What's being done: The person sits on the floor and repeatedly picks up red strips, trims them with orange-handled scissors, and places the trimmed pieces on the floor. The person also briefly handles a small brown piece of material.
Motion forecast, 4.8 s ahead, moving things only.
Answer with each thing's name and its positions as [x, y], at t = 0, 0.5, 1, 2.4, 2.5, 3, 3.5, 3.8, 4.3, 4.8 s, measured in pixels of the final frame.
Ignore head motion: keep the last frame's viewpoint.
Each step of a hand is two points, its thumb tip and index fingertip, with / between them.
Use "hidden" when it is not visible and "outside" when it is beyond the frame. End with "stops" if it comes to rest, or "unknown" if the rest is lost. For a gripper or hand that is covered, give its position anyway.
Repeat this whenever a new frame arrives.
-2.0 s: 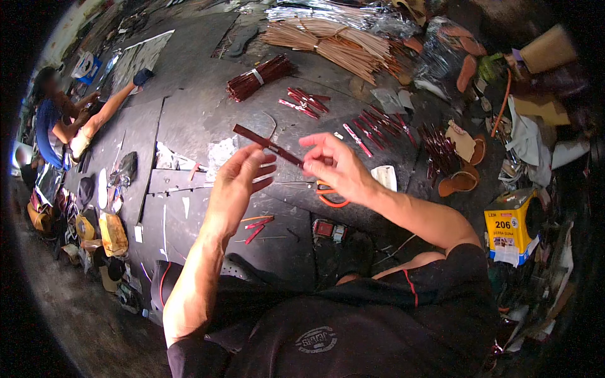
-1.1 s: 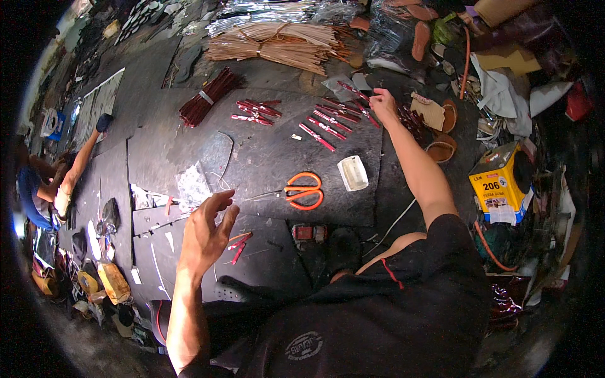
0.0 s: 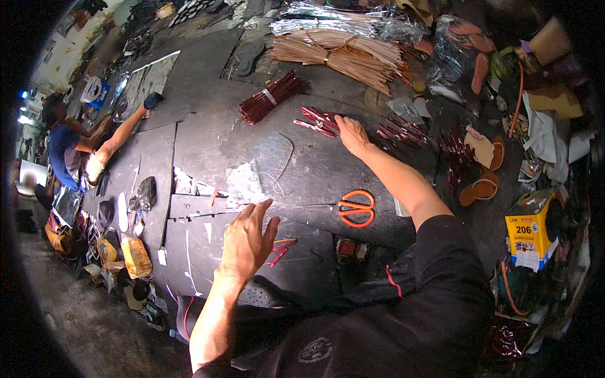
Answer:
dark red strap with metal ornament: hidden [293, 154] [294, 185] [311, 214] [311, 213] [311, 213] [313, 216] [314, 221] [299, 231] [300, 232]
left hand: [274, 221]/[267, 203] [278, 182]/[273, 175] [280, 183]/[289, 177] [308, 209]/[306, 202] [304, 204]/[307, 202] [300, 200]/[307, 198] [299, 201]/[308, 199] [301, 198]/[316, 201] [287, 209]/[304, 212] [289, 209]/[304, 213]
right hand: [343, 126]/[340, 120] [327, 158]/[316, 137] [326, 191]/[321, 151] [412, 219]/[419, 201] [398, 226]/[409, 203] [394, 218]/[406, 199] [395, 214]/[409, 208] [393, 219]/[378, 208] [330, 225]/[300, 229] [328, 233]/[300, 236]

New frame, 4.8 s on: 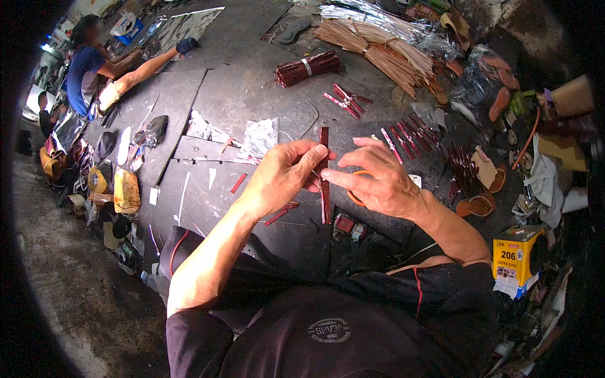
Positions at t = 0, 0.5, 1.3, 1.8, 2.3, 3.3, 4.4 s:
dark red strap with metal ornament: [325, 175] [328, 181] [331, 188] [330, 184] [333, 188] [423, 128] hidden
left hand: [324, 149]/[332, 159] [326, 154]/[334, 166] [332, 161]/[338, 174] [332, 156]/[340, 169] [333, 159]/[340, 172] [342, 166]/[334, 152] [325, 156]/[325, 143]
right hand: [349, 185]/[328, 176] [351, 190]/[330, 184] [352, 187]/[335, 182] [354, 199]/[335, 196] [358, 191]/[344, 184] [425, 136]/[432, 129] [428, 224]/[433, 219]

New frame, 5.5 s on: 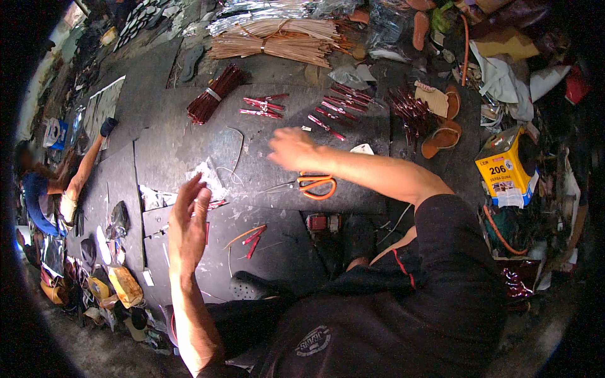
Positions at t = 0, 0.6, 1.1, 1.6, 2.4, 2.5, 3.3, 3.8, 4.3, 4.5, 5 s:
dark red strap with metal ornament: [326, 128] [326, 128] [320, 124] [265, 147] [207, 187] [180, 187] [145, 198] [197, 197] [222, 191] [228, 189] [232, 192]
long brown strip with tan underside: [242, 144] [242, 144] [242, 144] [242, 144] [242, 144] [242, 144] [234, 142] [251, 155] [263, 187] [271, 192] [259, 188]
left hand: [205, 189]/[200, 176] [131, 198]/[165, 150] [220, 199]/[230, 186] [237, 187]/[244, 184] [187, 177]/[205, 167] [162, 180]/[179, 166] [135, 196]/[143, 182] [180, 201]/[190, 190] [204, 193]/[221, 180] [207, 193]/[226, 178] [213, 195]/[233, 181]
right hand: [275, 158]/[277, 148] [209, 295]/[149, 221] [329, 132]/[335, 122] [293, 161]/[290, 148] [272, 162]/[255, 150] [283, 147]/[276, 139] [239, 161]/[236, 159] [247, 153]/[241, 151] [254, 182]/[252, 182] [248, 184]/[252, 186] [244, 189]/[249, 188]

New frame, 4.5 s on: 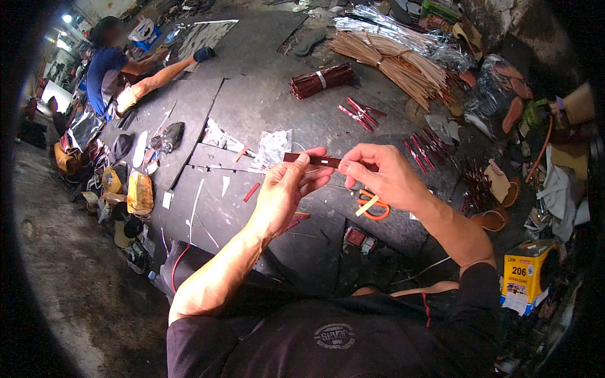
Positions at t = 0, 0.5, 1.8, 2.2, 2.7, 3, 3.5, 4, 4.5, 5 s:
dark red strap with metal ornament: [324, 162] [324, 166] [315, 173] [314, 169] [314, 167] [309, 139] [262, 103] [223, 103] [232, 107] [259, 110]
long brown strip with tan underside: [366, 183] [355, 175] [348, 173] [345, 173] [343, 169] [309, 172] [293, 153] [270, 139] [282, 146] [293, 152]
orange-handled scissors: [363, 198] [363, 198] [363, 198] [363, 198] [363, 198] [363, 198] [364, 196] [363, 193] [345, 186] [347, 184]
left hand: [303, 154]/[322, 152] [307, 159]/[327, 158] [311, 168]/[316, 162] [309, 163]/[315, 161] [318, 166]/[314, 154] [308, 144]/[304, 130] [265, 113]/[267, 96] [235, 110]/[249, 91] [245, 113]/[256, 95] [261, 117]/[273, 103]
right hand: [346, 167]/[344, 171] [336, 169]/[337, 172] [347, 172]/[352, 178] [344, 169]/[350, 175] [347, 166]/[353, 171] [322, 239]/[316, 221] [369, 218]/[372, 194] [375, 202]/[374, 192] [383, 207]/[335, 199] [377, 198]/[336, 197]

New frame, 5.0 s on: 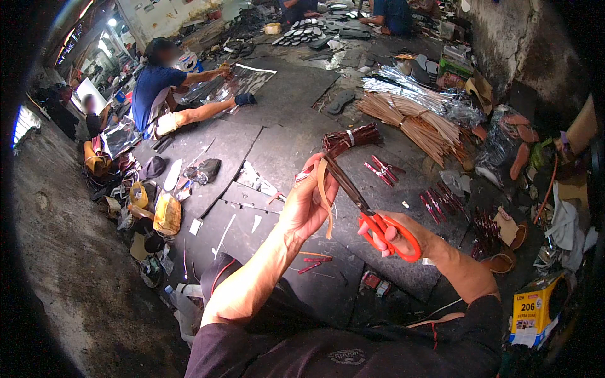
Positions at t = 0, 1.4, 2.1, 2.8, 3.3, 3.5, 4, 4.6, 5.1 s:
dark red strap with metal ornament: [322, 159] [355, 195] [347, 182] [360, 169] [361, 179] [442, 162] [499, 235] hidden hidden
long brown strip with tan underside: [325, 198] [322, 239] stops
orange-handled scissors: [373, 219] [382, 240] stops
left hand: [310, 165]/[320, 155] [352, 200]/[353, 195] [332, 178]/[335, 172] [333, 188]/[341, 189] [317, 184]/[326, 184] [318, 185]/[325, 180] [338, 193]/[342, 187] [331, 196]/[335, 193] [321, 202]/[324, 200]
right hand: [395, 229]/[362, 234] [357, 206]/[357, 206] [380, 185]/[375, 184] [389, 182]/[373, 182] [392, 192]/[383, 188] [451, 178]/[447, 172] [502, 237]/[505, 237] [439, 199]/[443, 201] [433, 213]/[435, 206]

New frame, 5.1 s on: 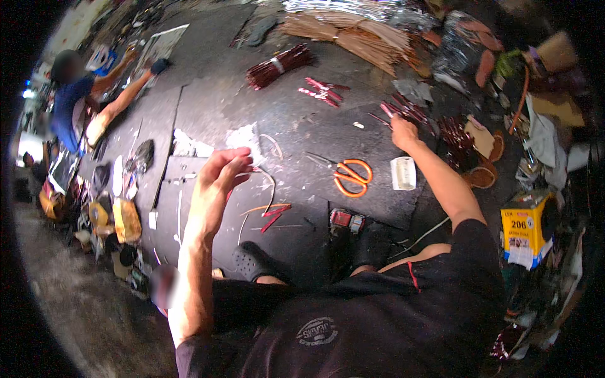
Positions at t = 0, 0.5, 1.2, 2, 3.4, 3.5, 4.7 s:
dark red strap with metal ornament: [389, 124] [211, 173] [157, 161] [237, 150] [261, 157] [267, 156] [264, 164]
long brown strip with tan underside: [273, 186] [273, 186] [268, 174] [308, 145] [312, 160] [311, 158] [306, 158]
left hand: [239, 160]/[247, 154] [204, 146]/[220, 142] [165, 144]/[180, 130] [230, 143]/[246, 131] [265, 153]/[277, 140] [276, 155]/[278, 141] [274, 155]/[270, 143]
right hand: [394, 128]/[394, 120] [254, 166]/[255, 157] [273, 194]/[272, 191] [300, 141]/[296, 144] [290, 149]/[294, 151] [291, 151]/[294, 152] [298, 154]/[307, 157]

